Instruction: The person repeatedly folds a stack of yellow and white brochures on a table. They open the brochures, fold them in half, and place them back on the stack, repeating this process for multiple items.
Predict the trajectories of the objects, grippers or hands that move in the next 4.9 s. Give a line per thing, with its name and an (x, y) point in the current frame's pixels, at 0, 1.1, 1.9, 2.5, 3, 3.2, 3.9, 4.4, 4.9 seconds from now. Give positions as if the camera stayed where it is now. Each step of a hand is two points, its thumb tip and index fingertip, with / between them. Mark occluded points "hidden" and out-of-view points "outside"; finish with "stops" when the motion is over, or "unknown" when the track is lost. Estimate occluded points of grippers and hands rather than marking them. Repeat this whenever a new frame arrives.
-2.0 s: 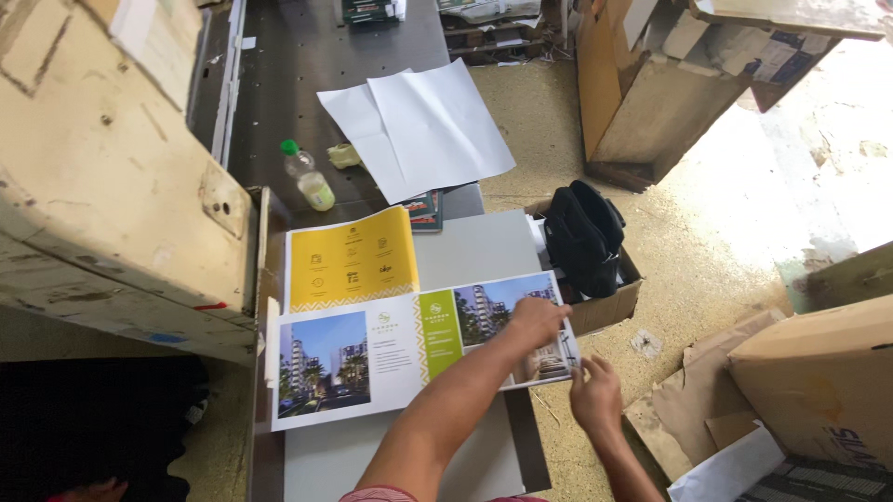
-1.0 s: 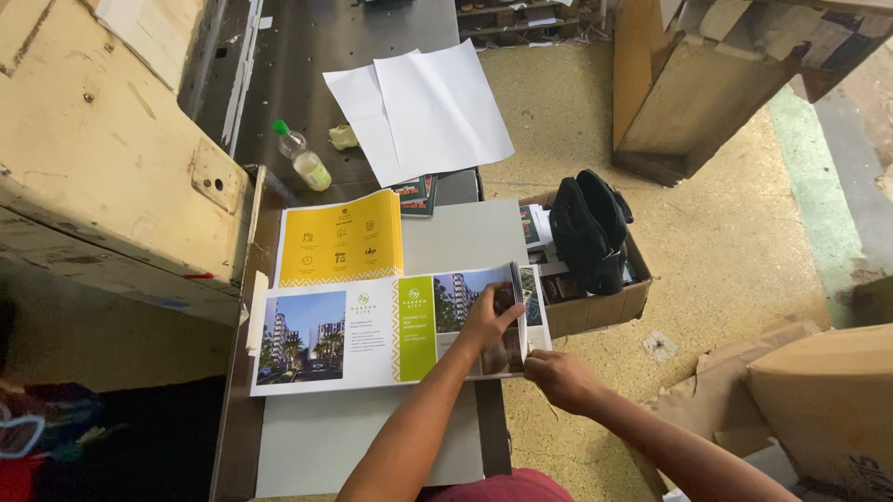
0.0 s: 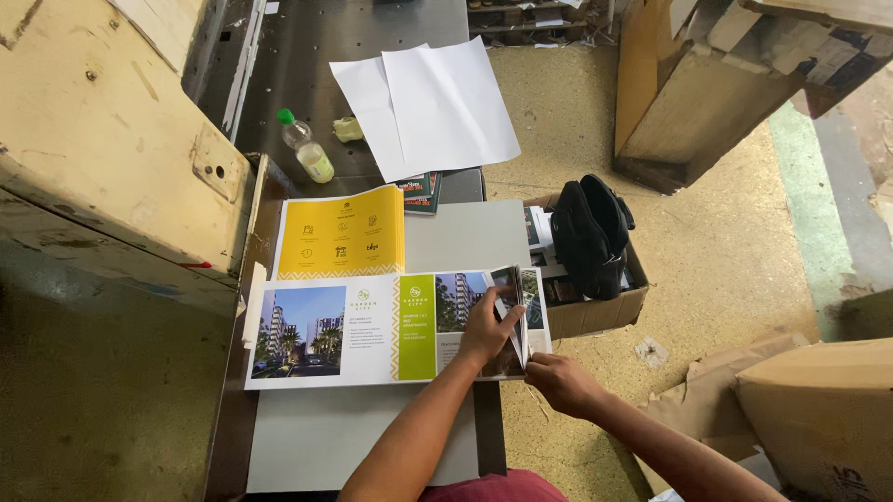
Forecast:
yellow and white brochure: (396, 328) (396, 329) (370, 325) (321, 331) (321, 331) (326, 332) (330, 332) (335, 331) (348, 226)
left hand: (521, 306)/(513, 291) (512, 308)/(499, 268) (335, 315)/(347, 295) (323, 334)/(315, 315) (343, 347)/(309, 306) (345, 347)/(313, 307) (348, 344)/(316, 306) (336, 343)/(307, 310) (316, 353)/(288, 325)
right hand: (527, 377)/(532, 380) (526, 380)/(540, 384) (422, 335)/(417, 305) (355, 341)/(352, 315) (378, 380)/(383, 325) (392, 337)/(405, 299) (391, 370)/(416, 311) (402, 352)/(409, 333) (400, 246)/(408, 210)

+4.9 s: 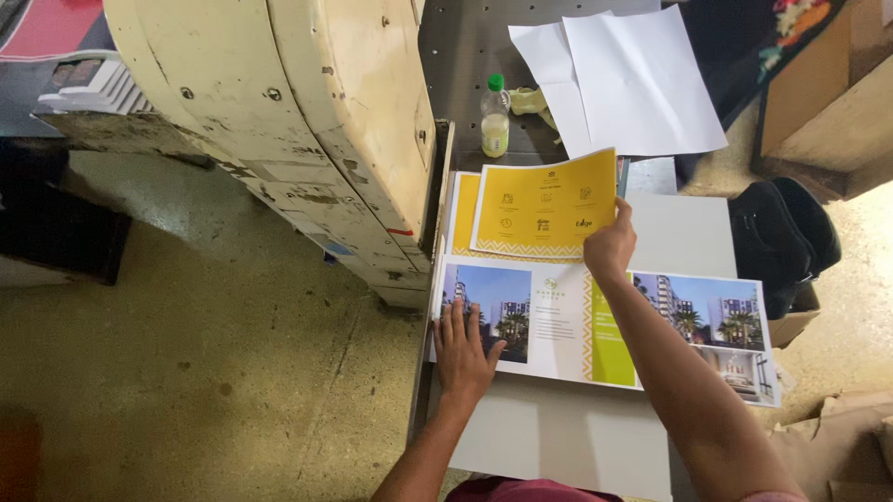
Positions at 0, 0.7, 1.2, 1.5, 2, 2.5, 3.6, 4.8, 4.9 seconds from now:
yellow and white brochure: (544, 209) (521, 219) stops
yellow and white brochure: (589, 326) (589, 326) (570, 325) (566, 326) (574, 327) (580, 329) stops
left hand: (505, 339)/(475, 305) (541, 344)/(533, 299) (753, 338)/(751, 340) (743, 340)/(755, 334) (757, 345)/(768, 334) (765, 338)/(730, 306) (761, 321)/(727, 280) (761, 321)/(734, 296) (751, 318)/(731, 289)
right hand: (599, 237)/(614, 199) (767, 333)/(778, 337) (760, 409)/(770, 397) (762, 405)/(771, 410) (769, 403)/(765, 410) (731, 392)/(730, 406) (746, 405)/(752, 413) stops

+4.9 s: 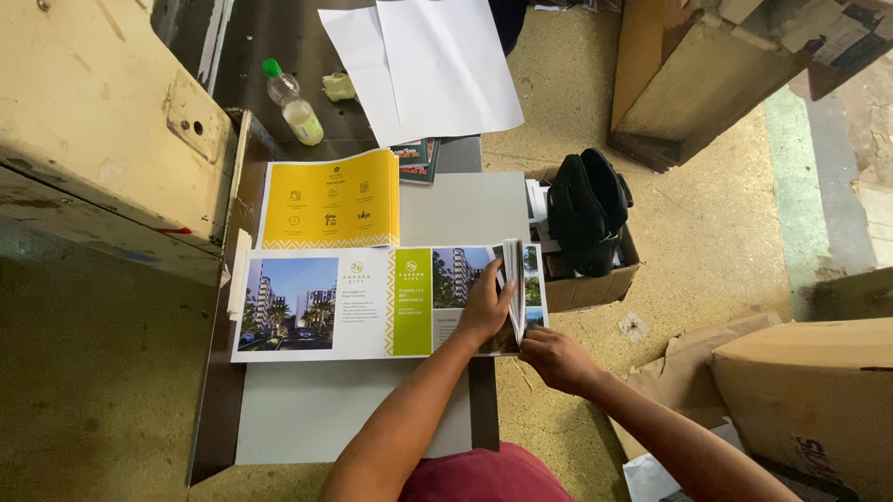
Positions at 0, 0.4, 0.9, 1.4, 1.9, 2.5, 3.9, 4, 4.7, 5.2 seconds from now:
yellow and white brochure: (391, 303) (388, 303) (366, 296) (296, 306) (285, 303) (292, 303) (295, 299) (294, 300) (297, 300) (293, 306)
left hand: (512, 276)/(503, 252) (529, 289)/(520, 276) (351, 285)/(363, 268) (276, 306)/(271, 286) (302, 305)/(269, 275) (319, 309)/(291, 274) (355, 317)/(319, 277) stops
right hand: (517, 353)/(525, 360) (537, 319)/(545, 332) (432, 306)/(430, 273) (363, 311)/(356, 286) (365, 313)/(357, 289) (365, 314)/(355, 287) (379, 292)/(402, 259) (385, 270)/(411, 241) (382, 338)/(415, 287) (380, 369)/(400, 301)

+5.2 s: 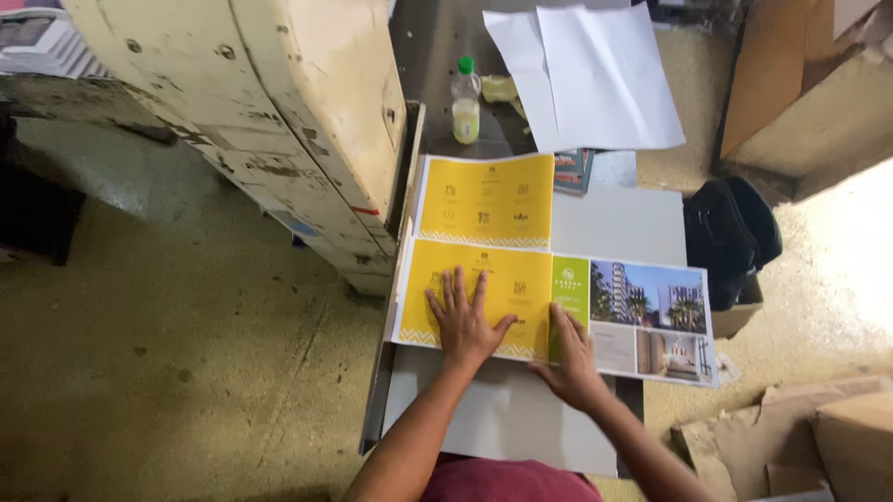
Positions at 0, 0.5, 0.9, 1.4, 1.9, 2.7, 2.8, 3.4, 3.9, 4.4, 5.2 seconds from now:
yellow and white brochure: (474, 298) (515, 211) (489, 199) stops
yellow and white brochure: hidden (553, 311) (553, 311) (535, 313) (542, 313) (566, 313) stops
left hand: (517, 316)/(483, 273) (479, 313)/(450, 279) (472, 317)/(448, 282) (644, 343)/(662, 325) (680, 318)/(697, 319) (709, 310)/(677, 287) (711, 308)/(680, 286) (709, 309)/(680, 286) (696, 307)/(689, 291) (711, 311)/(684, 292) (708, 314)/(694, 305)
right hand: (526, 371)/(555, 307) (572, 249)/(589, 219) (545, 222)/(566, 199) (700, 390)/(708, 378) (700, 385)/(704, 379) (687, 376)/(679, 380) (691, 380)/(682, 382) (691, 384)/(690, 388) (687, 384)/(687, 385) (690, 385)/(689, 388) (708, 363)/(711, 381)

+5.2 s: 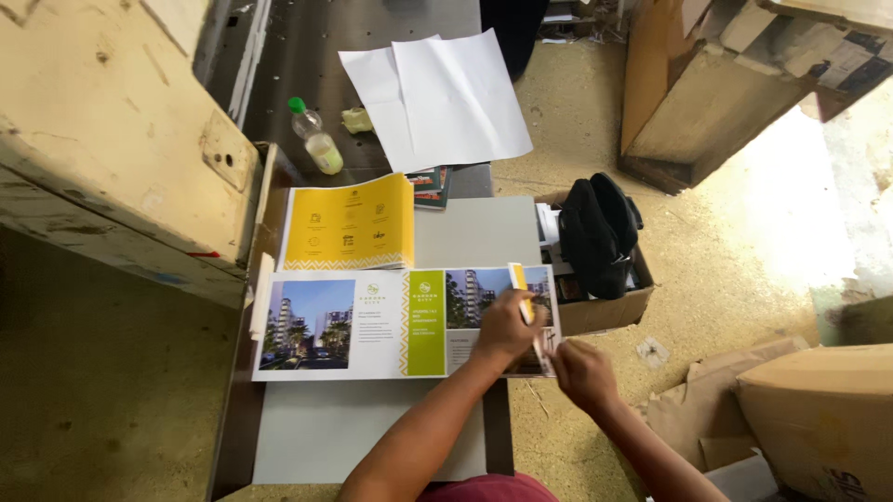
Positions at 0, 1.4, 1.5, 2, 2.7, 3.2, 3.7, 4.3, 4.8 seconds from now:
yellow and white brochure: (406, 323) (322, 324) (323, 324) (327, 322) (334, 322) (334, 323) (334, 324) (353, 275) (347, 224)
left hand: (540, 306)/(533, 298) (320, 331)/(295, 302) (321, 331)/(294, 302) (351, 333)/(295, 300) (353, 334)/(296, 302) (352, 332)/(295, 300) (350, 331)/(295, 300) (323, 337)/(278, 312) (322, 344)/(283, 321)
right hand: (552, 352)/(558, 368) (381, 335)/(373, 309) (381, 335)/(374, 308) (378, 368)/(377, 320) (400, 285)/(433, 253) (401, 295)/(437, 254) (405, 395)/(421, 321) (423, 301)/(429, 296) (397, 237)/(421, 211)

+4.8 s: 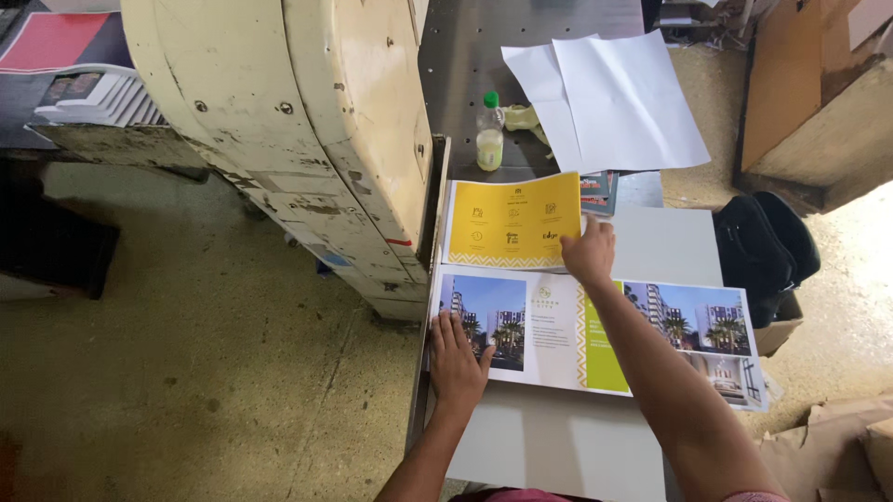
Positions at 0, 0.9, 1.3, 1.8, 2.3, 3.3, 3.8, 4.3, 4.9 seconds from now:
yellow and white brochure: (583, 335) (586, 336) (593, 339) (623, 338) (637, 340) (628, 338) (633, 338) stops
left hand: (495, 344)/(455, 316) (742, 348)/(747, 348) (730, 347)/(741, 342) (747, 334)/(711, 305) (763, 332)/(719, 306) (714, 325)/(720, 311) (741, 333)/(722, 322) stops
right hand: (559, 241)/(586, 217) (752, 406)/(755, 403) (742, 405)/(745, 420) (729, 403)/(728, 408) (748, 410)/(746, 415) (748, 412)/(744, 414) (760, 368)/(766, 366) (748, 370)/(760, 345) (738, 363)/(735, 349)

